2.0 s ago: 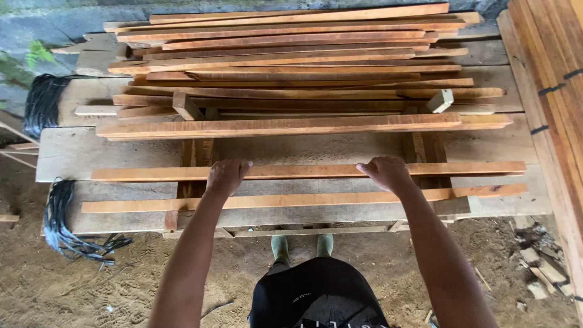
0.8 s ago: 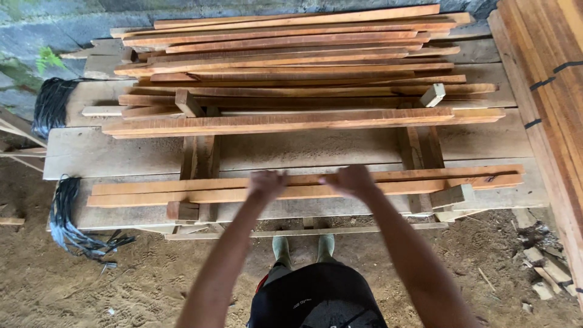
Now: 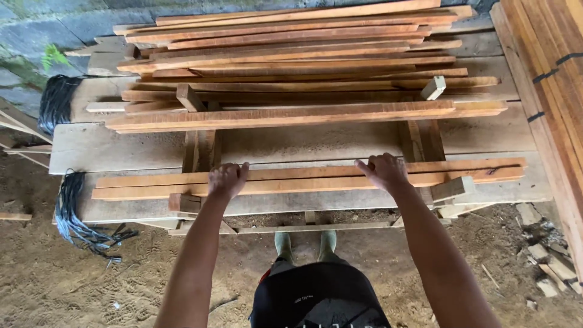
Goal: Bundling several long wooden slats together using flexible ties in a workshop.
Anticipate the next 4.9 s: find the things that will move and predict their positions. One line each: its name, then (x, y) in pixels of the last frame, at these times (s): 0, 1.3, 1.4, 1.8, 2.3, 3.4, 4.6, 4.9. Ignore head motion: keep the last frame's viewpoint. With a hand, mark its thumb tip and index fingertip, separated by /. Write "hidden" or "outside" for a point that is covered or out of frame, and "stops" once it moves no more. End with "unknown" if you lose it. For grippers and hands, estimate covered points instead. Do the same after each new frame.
stack of wooden slats: (305, 116) (305, 116) (307, 115) (309, 116) (310, 117) (307, 127) (302, 157) (302, 158)
left hand: (246, 167)/(238, 180) (253, 153)/(243, 156) (251, 132)/(250, 129) (254, 136)/(253, 122) (255, 136)/(254, 123) (260, 143)/(253, 132) (262, 156)/(249, 167) (256, 157)/(248, 164)
right hand: (359, 165)/(373, 174) (367, 140)/(370, 139) (366, 125)/(364, 116) (359, 128)/(365, 120) (357, 129)/(365, 120) (358, 136)/(362, 124) (350, 148)/(362, 157) (351, 151)/(362, 160)

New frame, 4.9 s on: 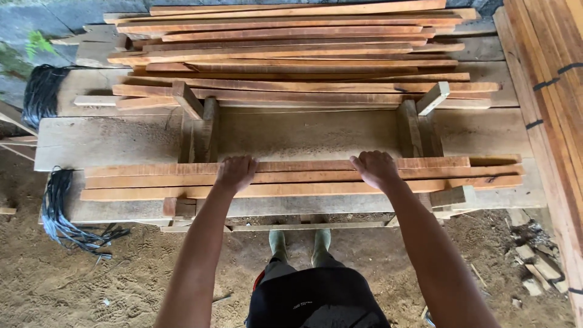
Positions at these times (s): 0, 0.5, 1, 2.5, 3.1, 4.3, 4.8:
long wooden slat: (303, 177) (303, 177) (303, 177) (303, 177) (303, 177) (303, 177) (281, 175)
stack of wooden slats: (303, 166) (306, 169) (308, 167) (307, 167) (301, 166) (288, 165) (267, 165)
left hand: (255, 162)/(247, 169) (257, 163)/(252, 169) (258, 162)/(254, 169) (237, 161)/(231, 166) (238, 162)/(231, 149) (208, 168)/(214, 160) (164, 167)/(159, 155)
right hand: (352, 160)/(363, 169) (352, 162)/(363, 171) (351, 160)/(362, 172) (356, 165)/(367, 168) (351, 167)/(358, 151) (247, 172)/(257, 152) (213, 170)/(233, 162)

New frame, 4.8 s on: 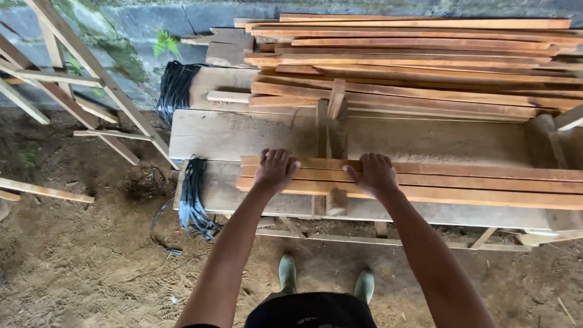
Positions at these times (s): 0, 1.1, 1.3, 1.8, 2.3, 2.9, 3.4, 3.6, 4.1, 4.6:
black plastic tie: hidden hidden hidden hidden hidden hidden (196, 181) (194, 179) (208, 197) (244, 163)
left hand: (296, 165)/(290, 153) (230, 159)/(234, 145) (236, 157)/(243, 146) (246, 159)/(251, 153) (247, 160)/(249, 153) (199, 182)/(199, 181) (194, 176)/(193, 181) (193, 172)/(196, 179) (186, 164)/(192, 161) (246, 144)/(249, 144)
right hand: (347, 171)/(365, 164) (350, 166)/(360, 156) (350, 164)/(359, 154) (350, 162)/(356, 157) (293, 182)/(313, 154) (293, 175)/(313, 151) (294, 178)/(313, 154) (295, 177)/(313, 155) (297, 179)/(315, 157) (292, 155)/(298, 170)

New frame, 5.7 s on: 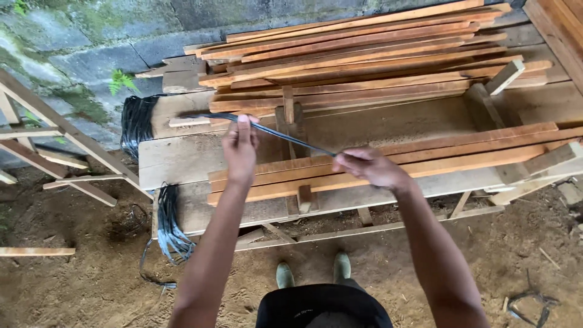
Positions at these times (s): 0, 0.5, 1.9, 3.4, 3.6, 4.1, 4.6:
black plastic tie: (284, 137) (326, 115) (364, 119) (359, 127) (360, 131) (341, 162) (340, 156)
left hand: (245, 119)/(261, 123) (301, 113)/(307, 112) (340, 114)/(344, 116) (335, 214)/(334, 214) (329, 217)/(325, 209) (337, 206)/(337, 201) (334, 195)/(340, 209)
right hand: (338, 155)/(341, 171) (389, 121)/(391, 106) (367, 124)/(365, 119) (366, 124)/(362, 122) (359, 133)/(355, 135) (334, 165)/(330, 169) (348, 149)/(346, 147)

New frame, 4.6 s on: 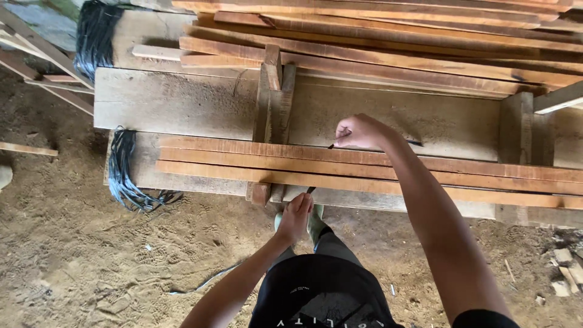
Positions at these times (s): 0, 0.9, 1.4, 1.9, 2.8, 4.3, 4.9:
black plastic tie: (328, 150) (318, 185) (308, 184) (306, 152) (306, 150) (313, 143) (308, 149)
left hand: (307, 194)/(310, 210) (301, 217)/(304, 233) (279, 209)/(307, 204) (303, 140)/(309, 137) (308, 136)/(306, 130) (316, 140)/(312, 130) (309, 138)/(304, 148)
right hand: (340, 144)/(339, 140) (321, 185)/(315, 179) (317, 164)/(305, 156) (317, 119)/(312, 123) (313, 120)/(311, 123) (317, 124)/(317, 123) (314, 133)/(319, 137)

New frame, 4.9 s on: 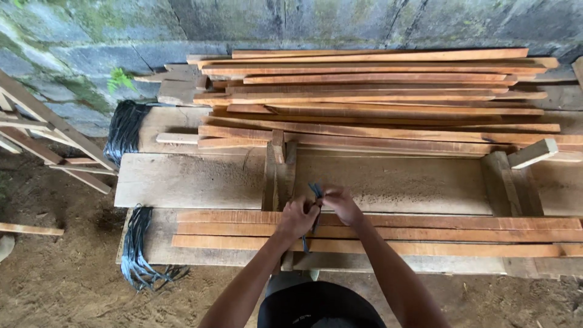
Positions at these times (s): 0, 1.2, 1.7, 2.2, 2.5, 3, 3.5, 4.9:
black plastic tie: (313, 214) (309, 212) (314, 206) (314, 204) (316, 203) (314, 204) (313, 207) (315, 201)
left hand: (314, 204)/(310, 213) (311, 193)/(311, 198) (304, 194)/(304, 201) (311, 199)/(309, 202) (308, 206)/(309, 202) (314, 197)/(310, 198) (311, 195)/(306, 204) (308, 207)/(314, 218)
right hand: (318, 199)/(323, 203) (316, 195)/(322, 198) (322, 181)/(321, 186) (317, 190)/(318, 191) (324, 184)/(323, 186) (317, 191)/(316, 187) (315, 188)/(318, 190) (315, 184)/(317, 187)

